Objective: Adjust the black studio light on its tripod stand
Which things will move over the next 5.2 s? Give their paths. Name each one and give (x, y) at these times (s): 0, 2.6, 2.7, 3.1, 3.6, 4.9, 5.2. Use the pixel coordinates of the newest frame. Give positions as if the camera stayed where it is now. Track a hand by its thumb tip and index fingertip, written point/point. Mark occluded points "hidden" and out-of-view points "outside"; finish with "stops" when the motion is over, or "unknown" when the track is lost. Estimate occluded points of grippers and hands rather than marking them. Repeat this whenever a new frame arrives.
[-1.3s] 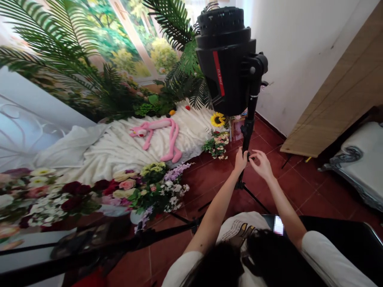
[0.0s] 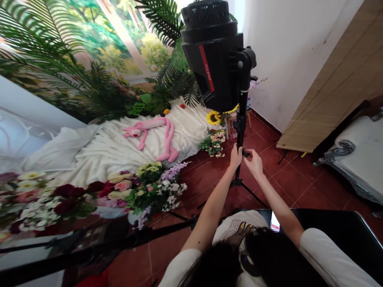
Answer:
black studio light with red stripe on tripod stand: (214, 57) (234, 162) stops
black dome reflector lamp on tripod stand: (90, 251) outside outside hidden hidden hidden hidden
left hand: (241, 146)/(241, 146) (149, 223)/(147, 226) (147, 227)/(146, 230) (138, 255)/(137, 257) (123, 279)/(117, 279) outside/(119, 273) outside/(117, 275)
right hand: (245, 157)/(245, 151) (236, 158)/(243, 162) (226, 163)/(233, 165) (185, 190)/(195, 188) (125, 261)/(140, 252) (128, 265)/(118, 266) (131, 255)/(130, 259)

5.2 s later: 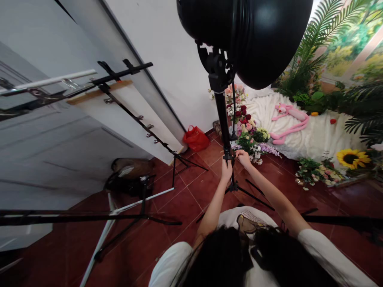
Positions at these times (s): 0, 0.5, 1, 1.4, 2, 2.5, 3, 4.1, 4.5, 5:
black dome reflector lamp on tripod stand: (220, 92) (219, 90) (216, 76) (216, 74) (216, 76) (217, 80) stops
right hand: (238, 157)/(237, 158) (227, 164)/(227, 150) (218, 151)/(223, 149) (213, 136)/(220, 134) (226, 153)/(227, 142) (238, 159)/(232, 154) (239, 153)/(234, 150) (232, 151)/(232, 154) (235, 152)/(234, 150) (237, 152)/(237, 150)

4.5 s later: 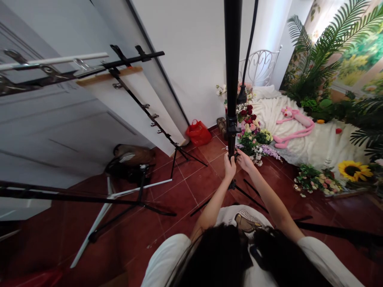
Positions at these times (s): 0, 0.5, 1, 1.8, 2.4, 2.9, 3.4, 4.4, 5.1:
black studio light with red stripe on tripod stand: (356, 237) (356, 237) (356, 237) (356, 237) (356, 237) (356, 237) outside outside outside
black dome reflector lamp on tripod stand: (232, 76) (233, 76) (235, 75) (235, 77) (234, 156) stops
left hand: (232, 156)/(233, 153) (232, 156)/(233, 153) (232, 157)/(233, 154) (232, 157)/(233, 155) (237, 175)/(234, 171) (282, 184)/(282, 184) (382, 228)/outside outside outside
right hand: (237, 151)/(237, 150) (240, 152)/(239, 149) (240, 153)/(239, 151) (237, 150)/(242, 156) (266, 172)/(266, 175) (312, 207)/(311, 209) (365, 258)/(361, 254) (376, 255)/(370, 266) unknown

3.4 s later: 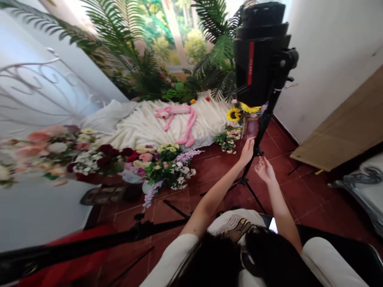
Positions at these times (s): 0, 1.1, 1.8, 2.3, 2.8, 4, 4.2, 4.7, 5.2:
black studio light with red stripe on tripod stand: (260, 60) (258, 57) (257, 60) (258, 60) (258, 60) (250, 98) (251, 97) (251, 97) (255, 96)

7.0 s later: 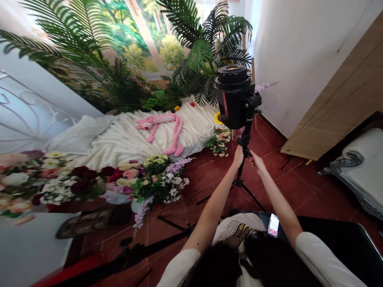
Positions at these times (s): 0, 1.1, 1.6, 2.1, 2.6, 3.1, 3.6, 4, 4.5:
black studio light with red stripe on tripod stand: (234, 98) (234, 98) (234, 98) (234, 98) (237, 162) stops
right hand: (251, 150)/(250, 156) (248, 154)/(251, 156) (249, 152)/(251, 159) (248, 156)/(247, 164) (217, 173)/(218, 181) (163, 208)/(172, 213) (125, 234)/(140, 234) (118, 240)/(138, 237) (117, 240)/(137, 235)

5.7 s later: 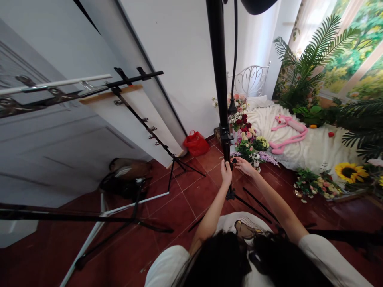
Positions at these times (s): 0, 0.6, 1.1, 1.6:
right hand: (234, 164)/(233, 159) (236, 159)/(239, 161) (215, 139)/(216, 127) (216, 145)/(221, 139)

